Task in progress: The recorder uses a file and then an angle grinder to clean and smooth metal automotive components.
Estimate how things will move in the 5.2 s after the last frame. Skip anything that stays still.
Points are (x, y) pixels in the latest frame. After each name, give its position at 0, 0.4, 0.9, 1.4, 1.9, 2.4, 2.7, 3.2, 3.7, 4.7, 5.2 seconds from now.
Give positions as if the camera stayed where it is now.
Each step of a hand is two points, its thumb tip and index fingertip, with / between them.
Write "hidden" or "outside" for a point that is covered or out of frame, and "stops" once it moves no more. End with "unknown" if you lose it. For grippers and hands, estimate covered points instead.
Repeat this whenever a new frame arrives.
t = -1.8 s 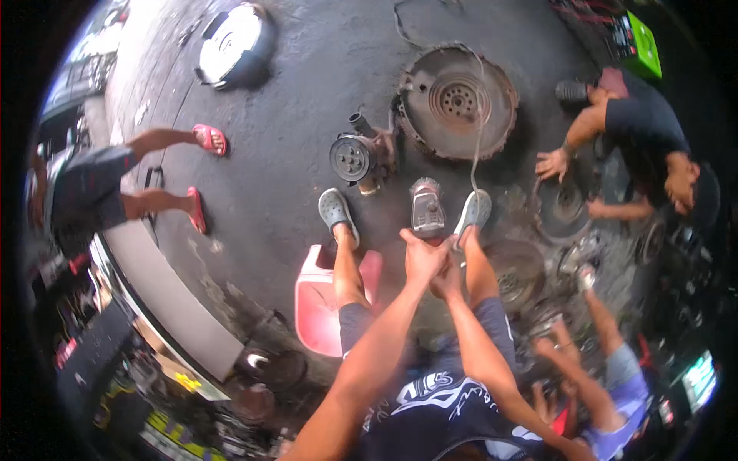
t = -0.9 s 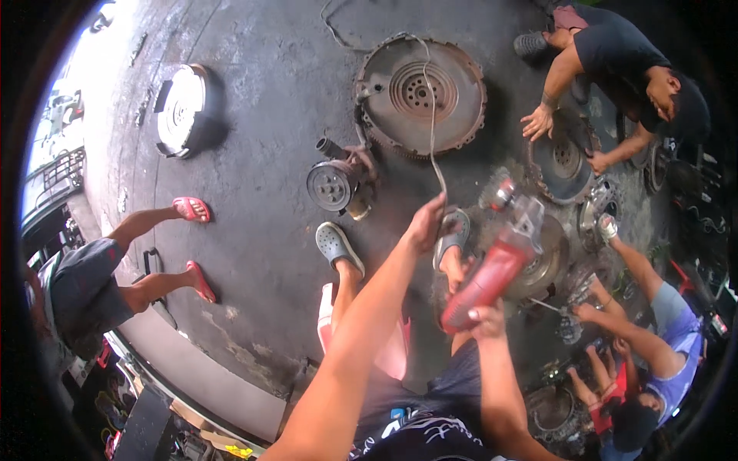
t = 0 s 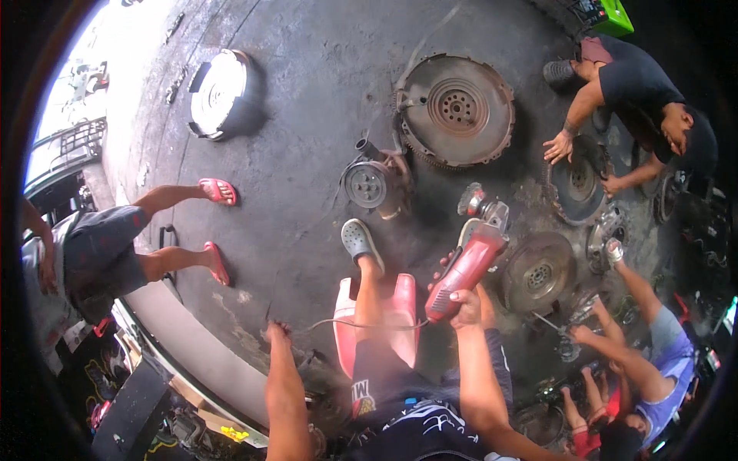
red angle grinder with power cord: (470, 260) (451, 257) (476, 249) (456, 227) (449, 214) (455, 216) (450, 208) (449, 208) (450, 205) (455, 214) (464, 228)
left hand: (266, 314)/(270, 311) (423, 293)/(415, 271) (459, 294)/(450, 264) (448, 261)/(436, 247) (440, 250)/(431, 235) (442, 252)/(432, 235) (439, 246)/(430, 231) (435, 245)/(428, 228) (439, 242)/(428, 225) (439, 251)/(431, 232) (443, 261)/(437, 243)
right hand: (454, 294)/(458, 252) (434, 287)/(443, 254) (480, 247)/(471, 233) (449, 225)/(453, 220) (441, 211)/(443, 207) (446, 212)/(450, 209) (441, 206)/(445, 204) (440, 206)/(443, 202) (441, 206)/(440, 203) (446, 218)/(443, 213) (456, 231)/(459, 224)

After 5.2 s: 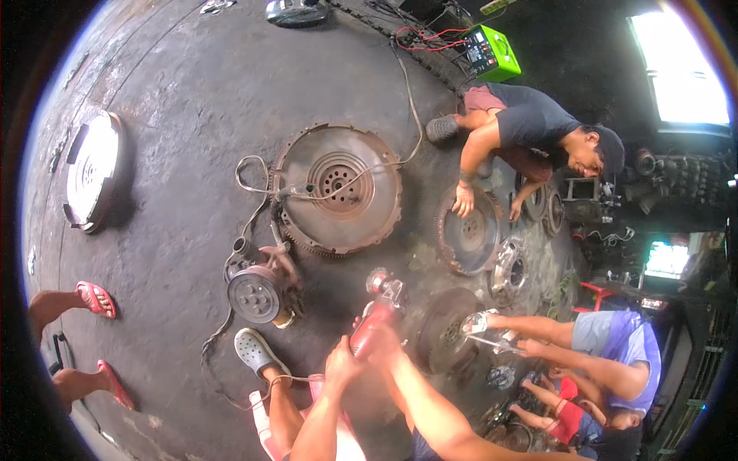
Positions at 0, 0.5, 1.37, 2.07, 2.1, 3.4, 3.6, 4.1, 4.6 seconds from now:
red angle grinder with power cord: (376, 319) (366, 337) (355, 308) (354, 305) (354, 305) (355, 303) (355, 301) stops
left hand: (364, 360)/(351, 342) (362, 376)/(345, 360) (361, 353)/(339, 330) (361, 351)/(336, 328) stops
right hand: (369, 325)/(367, 314) (361, 345)/(355, 331) (342, 333)/(340, 313) (345, 326)/(343, 312) (344, 326)/(342, 312) (344, 322)/(342, 304) (342, 320)/(341, 306) stops

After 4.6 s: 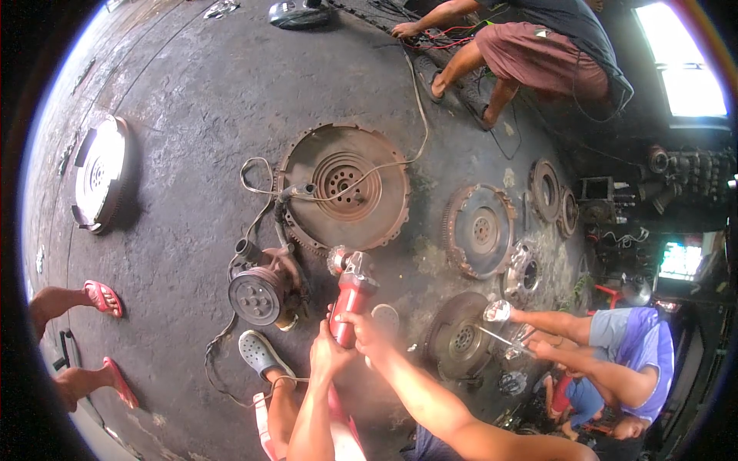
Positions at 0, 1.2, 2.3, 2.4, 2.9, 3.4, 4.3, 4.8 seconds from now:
red angle grinder with power cord: (349, 300) (351, 294) (351, 290) (350, 290) (350, 289) (350, 287) stops
left hand: (356, 346)/(331, 323) (356, 342)/(331, 319) (357, 338)/(333, 318) (358, 338)/(333, 318) (360, 338)/(334, 317) (359, 336)/(334, 315) (356, 332)/(326, 302) (355, 333)/(323, 301)

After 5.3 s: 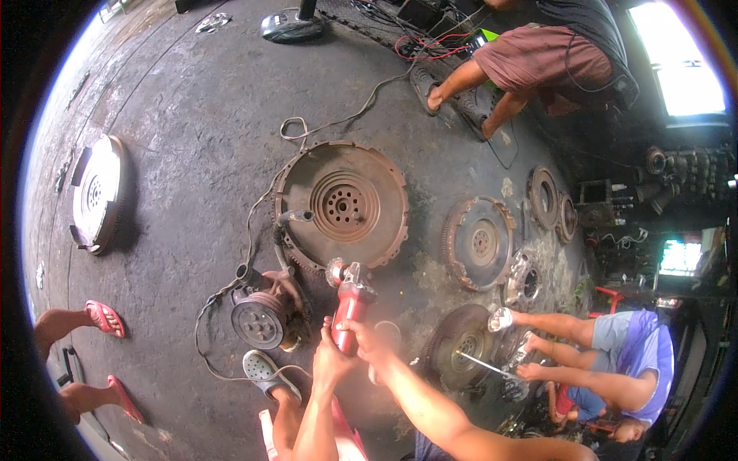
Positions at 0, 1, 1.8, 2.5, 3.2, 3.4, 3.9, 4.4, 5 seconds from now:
red angle grinder with power cord: (349, 308) (391, 411) (415, 458) (444, 425) (440, 401) (453, 411) (458, 401) (446, 394) (417, 358)
left hand: (360, 355)/(326, 323) outside/(354, 432) outside outside/(397, 444) outside/(414, 448) outside/(417, 448) outside/(408, 404) (421, 453)/(395, 395) (363, 396)/(338, 335)
right hand: (343, 330)/(338, 316) (363, 426)/(352, 414) (393, 454)/(367, 441) (414, 450)/(384, 444) (389, 378)/(375, 376) (419, 384)/(393, 385) (452, 400)/(417, 397) (438, 406)/(404, 398) (429, 405)/(402, 396)

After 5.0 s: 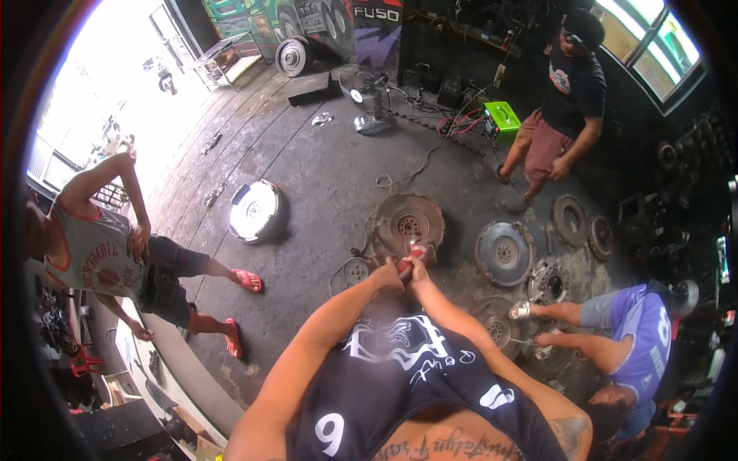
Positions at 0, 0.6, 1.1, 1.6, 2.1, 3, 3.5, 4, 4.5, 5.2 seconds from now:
red angle grinder with power cord: (413, 259) (409, 264) (414, 275) (417, 271) (421, 271) (401, 286) (404, 277) (407, 259) (412, 225) (402, 242)
left hand: (396, 289)/(390, 259) (393, 292)/(394, 263) (407, 304)/(393, 276) (410, 301)/(395, 275) (385, 264)/(376, 262) (341, 309)/(339, 310) (340, 310)/(353, 324) (342, 287)/(364, 300) (315, 244)/(330, 251) (311, 250)/(302, 249)
right hand: (405, 257)/(399, 258) (403, 258)/(400, 259) (407, 270)/(402, 272) (410, 269)/(404, 269) (421, 263)/(413, 260) (402, 278)/(396, 273) (402, 274)/(394, 268) (410, 248)/(399, 248) (417, 217)/(404, 213) (401, 237)/(401, 231)

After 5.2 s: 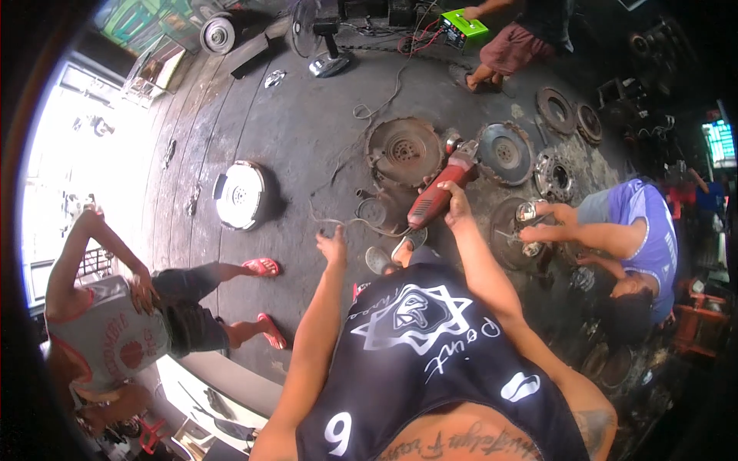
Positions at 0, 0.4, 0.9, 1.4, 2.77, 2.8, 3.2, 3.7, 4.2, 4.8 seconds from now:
red angle grinder with power cord: (442, 189) (431, 186) (408, 172) (398, 212) (337, 100) (337, 98) (329, 109) (337, 125) (335, 111) (325, 110)
left hand: (340, 224)/(329, 226) (427, 230)/(405, 199) (313, 170)/(310, 167) (258, 155)/(253, 159) (305, 111)/(332, 98) (304, 111)/(331, 97) (306, 125)/(333, 104) (302, 127)/(331, 109) (301, 120)/(330, 102) (294, 116)/(324, 102)
right hand: (441, 186)/(434, 177) (425, 194)/(418, 182) (402, 172)/(409, 164) (390, 208)/(408, 203) (328, 99)/(349, 99) (326, 97)/(348, 100) (324, 95)/(331, 99) (335, 127)/(343, 129) (326, 110)/(338, 112) (322, 101)/(333, 106)

